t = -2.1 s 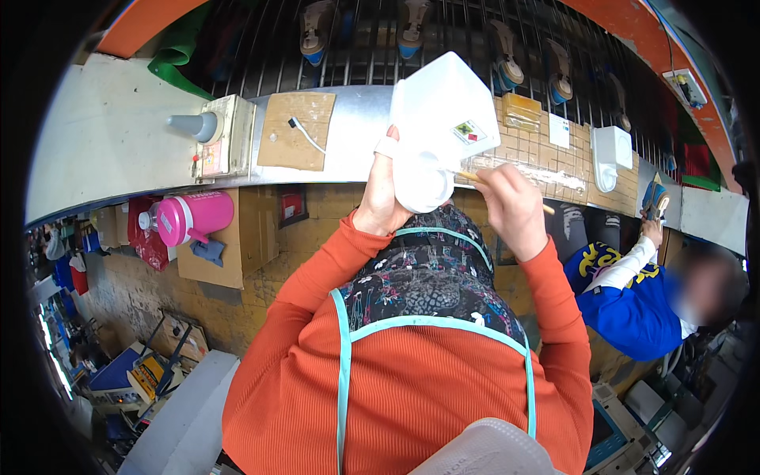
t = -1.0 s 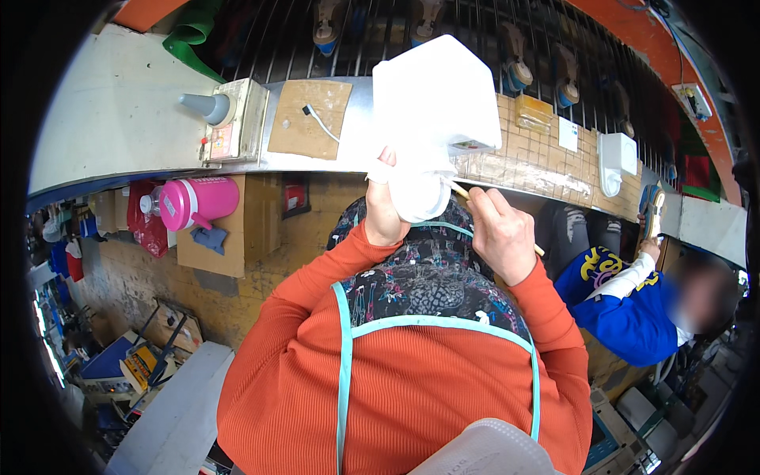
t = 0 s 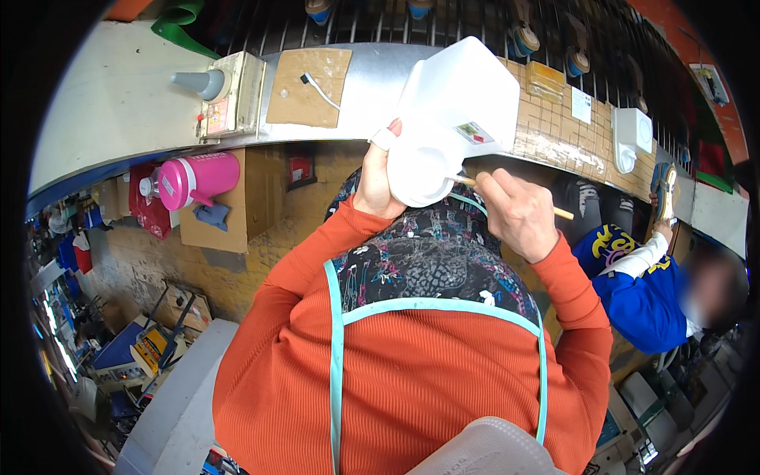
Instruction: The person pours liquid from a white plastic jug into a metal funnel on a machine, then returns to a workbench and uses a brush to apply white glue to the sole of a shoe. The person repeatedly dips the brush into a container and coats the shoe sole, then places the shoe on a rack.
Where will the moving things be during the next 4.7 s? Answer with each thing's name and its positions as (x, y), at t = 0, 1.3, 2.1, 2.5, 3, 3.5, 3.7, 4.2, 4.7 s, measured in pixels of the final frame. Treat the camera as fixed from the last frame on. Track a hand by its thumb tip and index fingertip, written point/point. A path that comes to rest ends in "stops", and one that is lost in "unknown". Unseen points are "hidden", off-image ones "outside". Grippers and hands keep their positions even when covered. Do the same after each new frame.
white plastic glue container: (451, 119) (429, 101) (460, 86) (467, 109) (235, 168) (288, 317) (274, 322) (180, 360) (112, 328)
thin wooden-handled tool: (505, 194) (481, 205) (463, 170) (455, 201) (394, 117) (364, 72) (330, 81) hidden hidden
left hand: (389, 120)/(434, 118) (366, 121)/(418, 112) (368, 103)/(440, 95) (390, 104)/(448, 114) (230, 219)/(253, 162) (314, 349)/(296, 307) (297, 353)/(280, 312) (206, 385)/(196, 360) (121, 327)/(128, 322)
right hand: (488, 194)/(486, 188) (459, 199)/(464, 199) (456, 171)/(468, 169) (453, 195)/(466, 199) (384, 108)/(383, 99) (343, 57)/(335, 35) (258, 181)/(226, 175) (186, 334)/(158, 364) (113, 334)/(101, 320)

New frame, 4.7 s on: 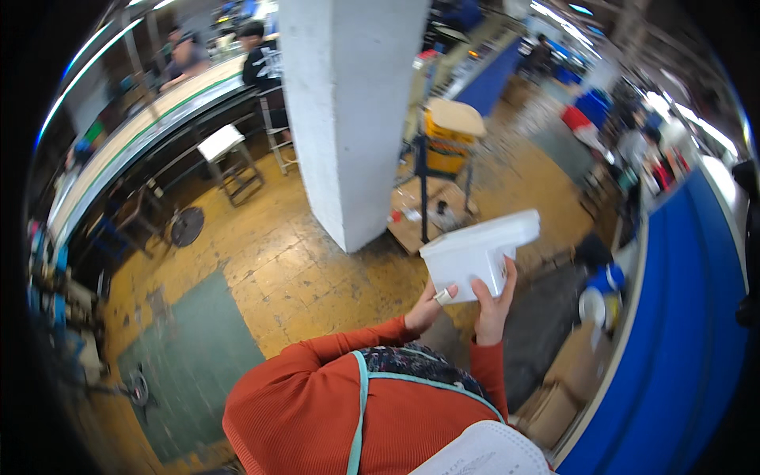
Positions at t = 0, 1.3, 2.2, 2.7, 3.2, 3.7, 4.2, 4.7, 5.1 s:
white plastic glue container: (475, 255) (459, 152) (489, 190) (461, 172) (457, 164) stops
cardboard cover sheet: (456, 118) (506, 65) (483, 52) (511, 58) (528, 67) (533, 69) (538, 67) stops
yellow square metal can in tilting cradle: (449, 145) (449, 145) (437, 123) (443, 109) (444, 105) (445, 105) stops
left hand: (454, 287)/(446, 260) (466, 159)/(455, 156) (493, 205)/(491, 198) (462, 186)/(461, 184) (458, 178)/(457, 176) stops
right hand: (470, 279)/(505, 252) (525, 65)/(518, 65) (505, 54)/(494, 51) (539, 80)/(531, 76) (543, 86)/(542, 96) (546, 90)/(542, 95) (550, 90)/(538, 81) stops

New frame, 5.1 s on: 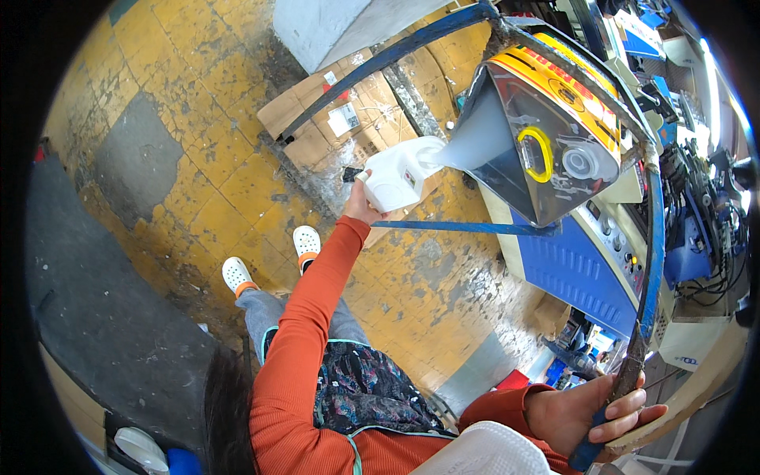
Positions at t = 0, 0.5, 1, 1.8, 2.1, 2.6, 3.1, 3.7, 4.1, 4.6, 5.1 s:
white plastic glue container: (401, 175) (405, 171) (408, 168) (405, 171) (385, 207) (313, 221) hidden hidden hidden hidden hidden
cardboard cover sheet: (698, 389) (712, 397) hidden (725, 373) (723, 228) (691, 179) (546, 146) (532, 121) (512, 90) (438, 5) (438, 5)
yellow square metal can in tilting cradle: (539, 137) (532, 137) (531, 135) (542, 137) (621, 190) (262, 43) stops
left hand: (367, 169)/(374, 175) (371, 163)/(378, 168) (373, 157)/(385, 162) (368, 159)/(387, 163) (342, 201)/(365, 202) (235, 268)/(300, 242) unknown
right hand: (624, 450)/(666, 398) (628, 458)/(673, 409) (632, 447)/(674, 402) (673, 421)/(701, 376) (734, 273)/(730, 257) (665, 234)/(695, 228) (485, 198)/(484, 144) unknown

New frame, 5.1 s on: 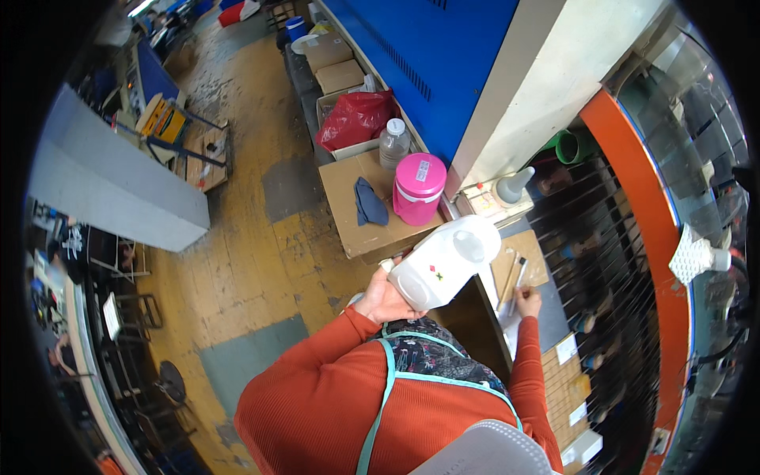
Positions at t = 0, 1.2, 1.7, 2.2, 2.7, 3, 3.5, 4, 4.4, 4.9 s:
white plastic glue container: (444, 262) (402, 247) (420, 268) (483, 312) (561, 382) (564, 415) (562, 424) (576, 427) (579, 420) (579, 414)
white toothbrush with black bristles: (519, 283) (579, 280) (490, 248) (567, 351) (603, 437) (576, 406) (579, 438) (598, 442) (607, 407) (603, 399)
yellow taped block: hidden hidden hidden hidden (589, 393) (589, 393) (589, 393) (586, 377) (541, 251) (484, 244)
left hand: (394, 256)/(427, 266) (352, 244)/(383, 253) (371, 246)/(404, 269) (450, 280)/(464, 308) (557, 358)/(551, 381) (567, 379)/(557, 400) (580, 382)/(572, 377) (582, 375)/(585, 363) (531, 248)/(523, 232) (474, 239)/(470, 222)
right hand: (516, 288)/(522, 291) (577, 271)/(581, 270) (508, 261)/(510, 251) (568, 357)/(573, 352) (581, 439)/(587, 437) (548, 432)/(575, 416) (548, 433)/(570, 435) (573, 423)/(582, 441) (572, 421)/(590, 422) (572, 421)/(592, 414)

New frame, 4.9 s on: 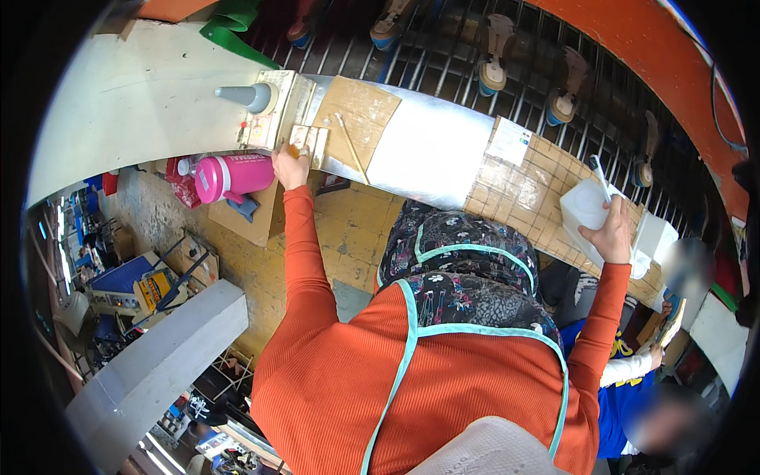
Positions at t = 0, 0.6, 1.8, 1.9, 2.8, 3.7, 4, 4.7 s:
white plastic glue container: (588, 214) (579, 200) (568, 174) (564, 168) (576, 171) (586, 194) (582, 197) (581, 189)
white toothbrush with black bristles: (602, 182) (581, 152) (612, 153) (597, 136) (605, 135) (539, 134) (565, 141) (620, 168)
yellow taped block: (306, 146) (306, 145) (301, 148) (303, 153) (618, 225) hidden hidden hidden
left hand: (303, 148)/(286, 141) (527, 188)/(553, 148) (295, 156)/(280, 154) (297, 161)/(281, 159) (599, 218)/(606, 200) (485, 227)/(507, 212) (487, 227)/(505, 218) (493, 227)/(504, 218)
right hand: (585, 228)/(608, 205) (563, 204)/(590, 175) (561, 183)/(597, 161) (553, 174)/(588, 150) (558, 177)/(597, 155) (547, 181)/(567, 143) (565, 191)/(583, 155) (576, 174)/(606, 187)

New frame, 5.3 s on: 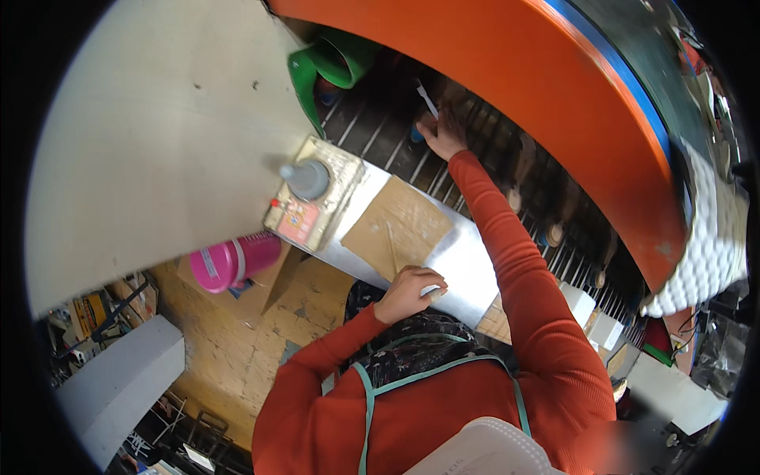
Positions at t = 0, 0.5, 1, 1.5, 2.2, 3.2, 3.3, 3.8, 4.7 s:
white toothbrush with black bristles: (429, 102) (485, 132) (547, 218) (559, 359) hidden (595, 392) (596, 395) (624, 372) (608, 387)
cork-soled sandal on blue last: (497, 162) (483, 148) (512, 222) (518, 336) (602, 399) (576, 368) (577, 369) (567, 363) (580, 376)
left hand: (442, 293)/(443, 288) (413, 284)/(418, 278) (447, 276)/(449, 260) (513, 354)/(533, 310) (539, 410)/(571, 310) (578, 372)/(596, 364) (579, 374)/(596, 367) (570, 355)/(597, 322) (584, 374)/(598, 380)
right hand: (418, 127)/(438, 108) (463, 144)/(485, 133) (513, 230)/(533, 232) (531, 382)/(547, 370) (547, 337)/(549, 336) (589, 401)/(600, 402) (588, 404)/(598, 403) (614, 381)/(625, 381) (610, 390)/(619, 392)

